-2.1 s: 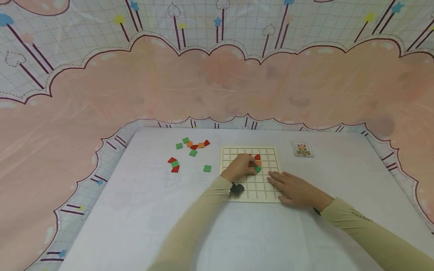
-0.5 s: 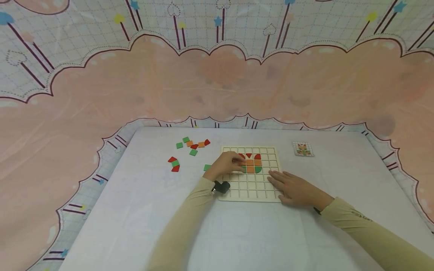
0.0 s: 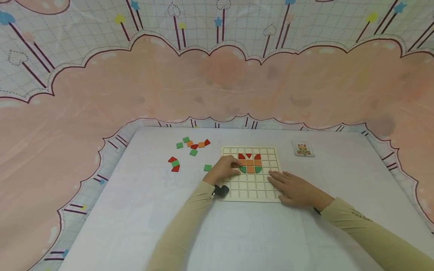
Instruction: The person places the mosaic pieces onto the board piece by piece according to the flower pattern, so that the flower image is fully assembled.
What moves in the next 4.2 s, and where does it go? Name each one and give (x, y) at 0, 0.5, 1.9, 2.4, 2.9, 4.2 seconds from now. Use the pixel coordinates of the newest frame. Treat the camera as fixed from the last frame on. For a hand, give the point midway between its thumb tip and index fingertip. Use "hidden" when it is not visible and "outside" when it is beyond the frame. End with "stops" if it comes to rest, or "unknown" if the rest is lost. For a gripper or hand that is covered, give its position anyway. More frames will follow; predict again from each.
green square tile: (207, 168) hidden (207, 169) (207, 169) (219, 168) (251, 178)
left hand: (237, 170) (230, 165) (203, 168) (202, 169) (214, 169) (246, 178)

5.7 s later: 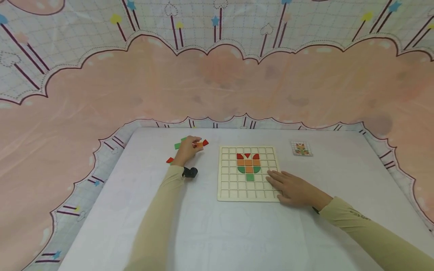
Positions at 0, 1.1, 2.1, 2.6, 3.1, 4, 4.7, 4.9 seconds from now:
red quarter-circle tile: (194, 146) (192, 146) (195, 147) (193, 149) (191, 152) (190, 154) stops
left hand: (198, 144) (192, 147) (193, 148) (191, 150) (188, 152) (186, 154) stops

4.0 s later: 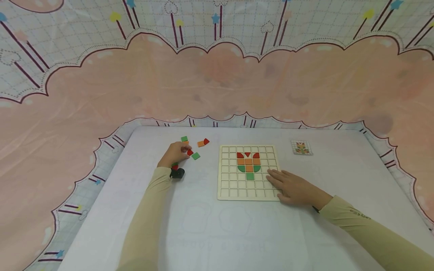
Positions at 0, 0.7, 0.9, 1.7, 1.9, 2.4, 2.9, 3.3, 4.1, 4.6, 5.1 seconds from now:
red quarter-circle tile: (190, 153) (188, 152) (189, 153) (189, 152) (188, 152) (187, 151) (198, 151) (222, 162) (241, 176) stops
left hand: (186, 153) (186, 153) (186, 154) (184, 153) (183, 153) (183, 152) (195, 152) (218, 162) (237, 177) stops

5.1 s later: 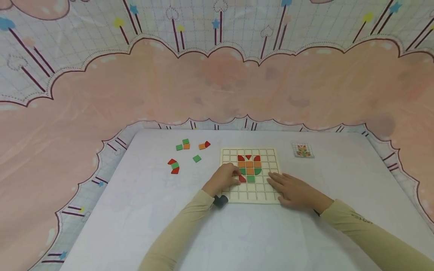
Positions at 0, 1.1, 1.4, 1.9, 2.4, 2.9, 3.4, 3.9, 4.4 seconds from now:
red quarter-circle tile: (175, 171) (175, 171) (176, 170) (178, 173) (187, 175) (192, 173) (195, 176) (197, 177) (211, 172)
left hand: (237, 180) (174, 168) (172, 171) (174, 174) (183, 176) (188, 174) (191, 177) (193, 177) (208, 172)

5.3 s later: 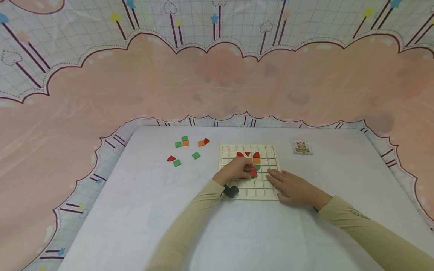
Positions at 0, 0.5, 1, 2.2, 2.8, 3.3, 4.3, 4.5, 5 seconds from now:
green square tile: (177, 163) (177, 163) (177, 163) (177, 163) (177, 163) (177, 163) (179, 164) (187, 164) (218, 168)
left hand: (250, 174) (255, 175) (253, 176) (214, 160) (184, 161) (176, 164) (175, 164) (183, 165) (213, 168)

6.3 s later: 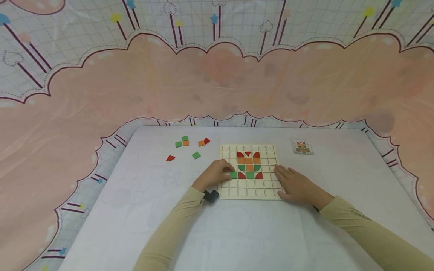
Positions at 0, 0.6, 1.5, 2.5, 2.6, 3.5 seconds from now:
green square tile: (178, 144) (178, 144) (179, 144) (179, 146) (179, 146) (191, 156)
left hand: (229, 175) (224, 173) (179, 145) (175, 147) (174, 147) (188, 156)

